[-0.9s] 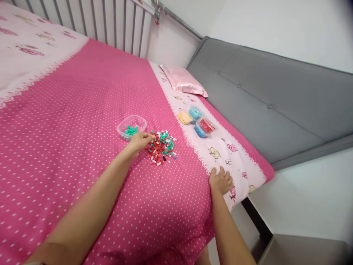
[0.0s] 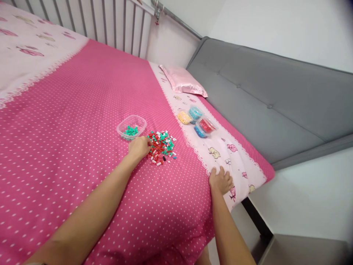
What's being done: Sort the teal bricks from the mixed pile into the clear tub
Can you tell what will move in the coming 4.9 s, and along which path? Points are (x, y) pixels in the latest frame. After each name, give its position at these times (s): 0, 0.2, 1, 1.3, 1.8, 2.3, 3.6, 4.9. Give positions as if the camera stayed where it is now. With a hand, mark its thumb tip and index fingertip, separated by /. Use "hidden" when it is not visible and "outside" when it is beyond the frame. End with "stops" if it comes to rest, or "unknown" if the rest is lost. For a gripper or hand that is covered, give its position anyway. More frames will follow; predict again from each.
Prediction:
left hand: (149, 148)/(151, 146) (150, 147)/(151, 146) (159, 142)/(156, 143) (157, 139)/(153, 139) (150, 137)/(150, 135) (150, 133)/(151, 136) (149, 151)/(152, 149) (159, 145)/(155, 146)

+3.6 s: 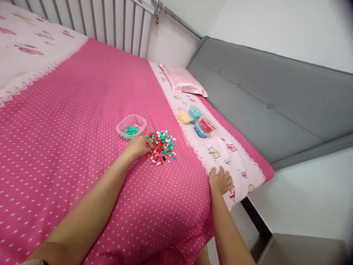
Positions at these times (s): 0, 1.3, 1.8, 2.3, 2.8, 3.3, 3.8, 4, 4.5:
left hand: (149, 151)/(151, 149) (159, 145)/(155, 145) (158, 138)/(155, 139) (155, 137)/(157, 135) (153, 134)/(155, 136) (161, 144)/(155, 147) (152, 154)/(153, 152) (153, 154)/(152, 153) (152, 158)/(156, 156)

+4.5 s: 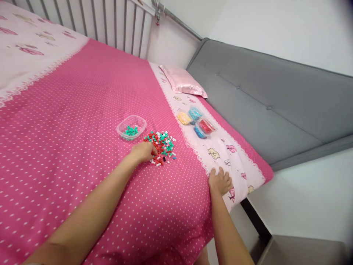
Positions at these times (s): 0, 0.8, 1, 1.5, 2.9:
left hand: (152, 158)/(156, 156) (156, 157)/(151, 156) (155, 154)/(151, 154) (162, 141)/(158, 144) (110, 113)/(121, 109)

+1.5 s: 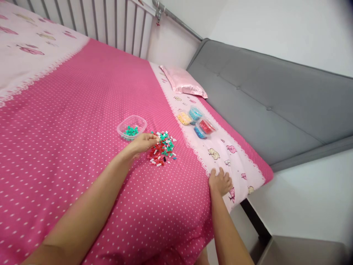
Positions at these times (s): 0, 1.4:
left hand: (162, 141)/(159, 144) (110, 113)/(121, 109)

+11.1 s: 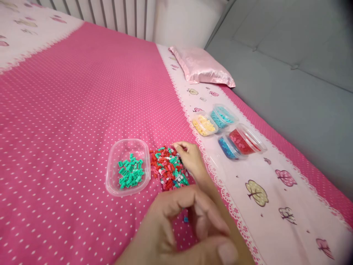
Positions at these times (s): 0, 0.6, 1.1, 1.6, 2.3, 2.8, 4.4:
right hand: (175, 144)/(171, 147) (172, 149)/(169, 147) (188, 152)/(185, 150) (182, 162)/(180, 159) (182, 155)/(180, 151) (193, 136)/(194, 134) (173, 151)/(169, 149)

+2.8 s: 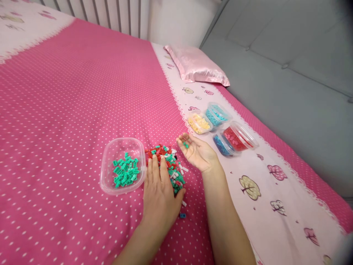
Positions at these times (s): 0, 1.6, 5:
right hand: (188, 135)/(188, 133) (168, 150)/(164, 148) unknown

